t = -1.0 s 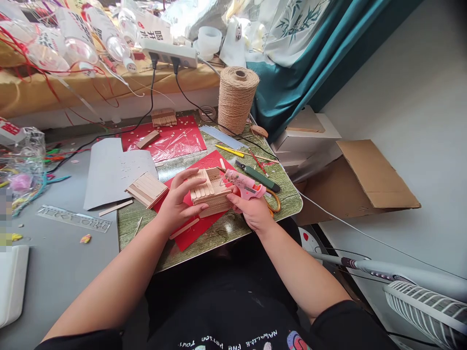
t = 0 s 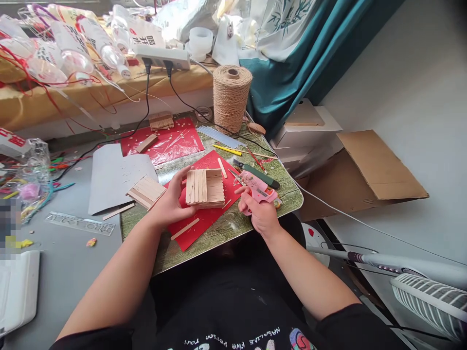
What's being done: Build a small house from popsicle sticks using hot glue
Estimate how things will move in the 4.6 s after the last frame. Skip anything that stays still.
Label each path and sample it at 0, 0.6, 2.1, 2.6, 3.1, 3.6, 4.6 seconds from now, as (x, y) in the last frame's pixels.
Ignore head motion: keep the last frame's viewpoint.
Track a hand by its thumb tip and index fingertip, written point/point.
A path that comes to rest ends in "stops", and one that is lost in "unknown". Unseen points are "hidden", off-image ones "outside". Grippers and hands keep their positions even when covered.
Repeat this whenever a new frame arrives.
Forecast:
popsicle stick house frame: (205, 188) (205, 187) (194, 182) (200, 182) (197, 185) (203, 186) (203, 186)
pink hot glue gun: (258, 188) (290, 177) (282, 179) (280, 179) (279, 181) (242, 190) (240, 191)
left hand: (199, 207)/(191, 167) (195, 200)/(190, 163) (182, 197)/(182, 160) (208, 204)/(186, 177) (196, 194)/(178, 171) (202, 196)/(195, 173) (206, 198)/(200, 176)
right hand: (244, 193)/(244, 197) (280, 176)/(276, 179) (273, 183)/(268, 184) (271, 181)/(267, 183) (268, 185)/(265, 186) (233, 198)/(227, 186) (228, 197)/(221, 183)

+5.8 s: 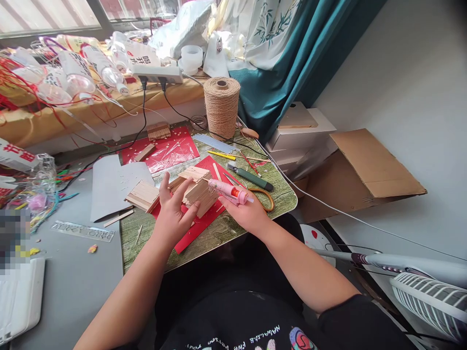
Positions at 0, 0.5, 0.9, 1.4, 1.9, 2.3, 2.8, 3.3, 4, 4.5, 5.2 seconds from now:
right hand: (219, 198)/(215, 188) (220, 197)/(219, 195) (222, 196)/(218, 187) (221, 196)/(218, 186) (221, 199)/(220, 197) (220, 201)/(217, 198) (219, 201)/(211, 192) (222, 200)/(213, 188) (224, 196)/(219, 191) (224, 195)/(219, 187) (226, 193)/(223, 184)

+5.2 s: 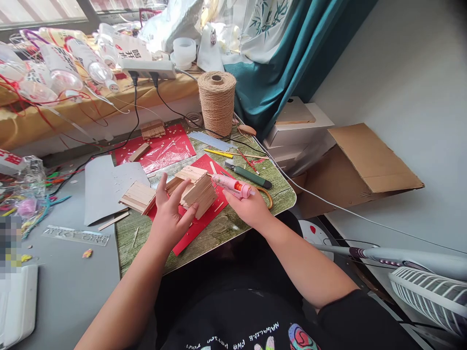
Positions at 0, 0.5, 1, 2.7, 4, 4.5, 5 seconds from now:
pink hot glue gun: (233, 186) (231, 188) (234, 186) (250, 194) (254, 197) (255, 197) (251, 200)
left hand: (195, 205)/(190, 183) (195, 205)/(190, 183) (195, 205)/(190, 183) (197, 211)/(173, 177) (203, 208)/(160, 185) (188, 214)/(167, 175) (179, 202)/(175, 170)
right hand: (223, 193)/(220, 184) (222, 195)/(216, 188) (223, 192)/(221, 186) (238, 198)/(236, 194) (241, 201)/(242, 201) (245, 202)/(243, 200) (241, 206)/(238, 202)

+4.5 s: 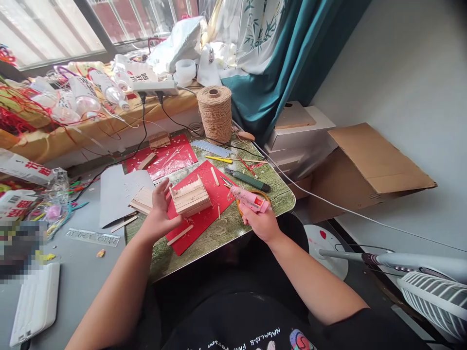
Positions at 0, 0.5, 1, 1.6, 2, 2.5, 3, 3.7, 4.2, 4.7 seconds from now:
pink hot glue gun: (250, 199) (245, 203) (240, 206) (219, 208) (212, 213) (215, 215) stops
left hand: (188, 217)/(168, 181) (180, 206)/(176, 176) (202, 210)/(190, 194) (197, 207)/(181, 189) (196, 209)/(185, 189) stops
right hand: (240, 204)/(238, 203) (236, 208)/(234, 205) (231, 212)/(228, 207) (213, 217)/(215, 217) (205, 220)/(210, 223) (204, 220)/(216, 226) (204, 219)/(215, 225) (205, 220)/(215, 225) stops

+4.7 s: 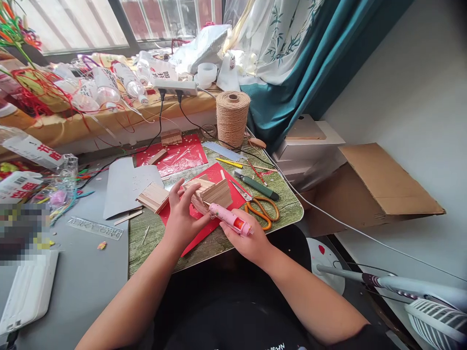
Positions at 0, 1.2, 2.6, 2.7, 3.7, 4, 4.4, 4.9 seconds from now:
popsicle stick house frame: (210, 197) (207, 196) (209, 197) (209, 197) (208, 197) (209, 197) (206, 196) (199, 195)
pink hot glue gun: (230, 219) (232, 210) (240, 211) (241, 211) (242, 208) (243, 209) (243, 211) (292, 186)
left hand: (210, 212)/(201, 188) (209, 211)/(196, 188) (213, 214)/(203, 190) (213, 214)/(203, 191) (213, 214)/(205, 190) (213, 214)/(205, 190) (209, 212)/(197, 188) (197, 213)/(196, 195)
right hand: (222, 224)/(232, 231) (225, 216)/(228, 220) (233, 215)/(240, 222) (234, 215)/(242, 221) (235, 213)/(236, 215) (236, 213)/(238, 217) (237, 217)/(240, 217) (280, 189)/(279, 189)

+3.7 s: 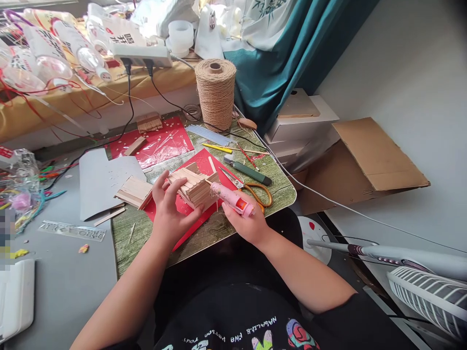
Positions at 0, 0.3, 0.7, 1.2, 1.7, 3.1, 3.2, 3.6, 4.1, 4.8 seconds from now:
popsicle stick house frame: (196, 188) (197, 187) (193, 187) (186, 186) (187, 185) (192, 185) stops
pink hot glue gun: (232, 198) (233, 199) (233, 202) (284, 170) (289, 161) (276, 168) stops
left hand: (201, 207)/(188, 182) (201, 207)/(188, 182) (196, 205)/(179, 180) (183, 207)/(179, 188) (190, 208)/(175, 158) (192, 205)/(182, 164) (180, 205)/(164, 166) (79, 187)/(98, 206) (82, 192)/(98, 213) (124, 207)/(139, 181)
right hand: (223, 205)/(225, 206) (224, 205)/(227, 209) (225, 209)/(229, 209) (272, 174)/(271, 174) (281, 168)/(283, 167) (268, 207)/(281, 191) (254, 214)/(260, 200) (233, 220)/(230, 211) (229, 219)/(226, 214) (232, 223)/(227, 219)

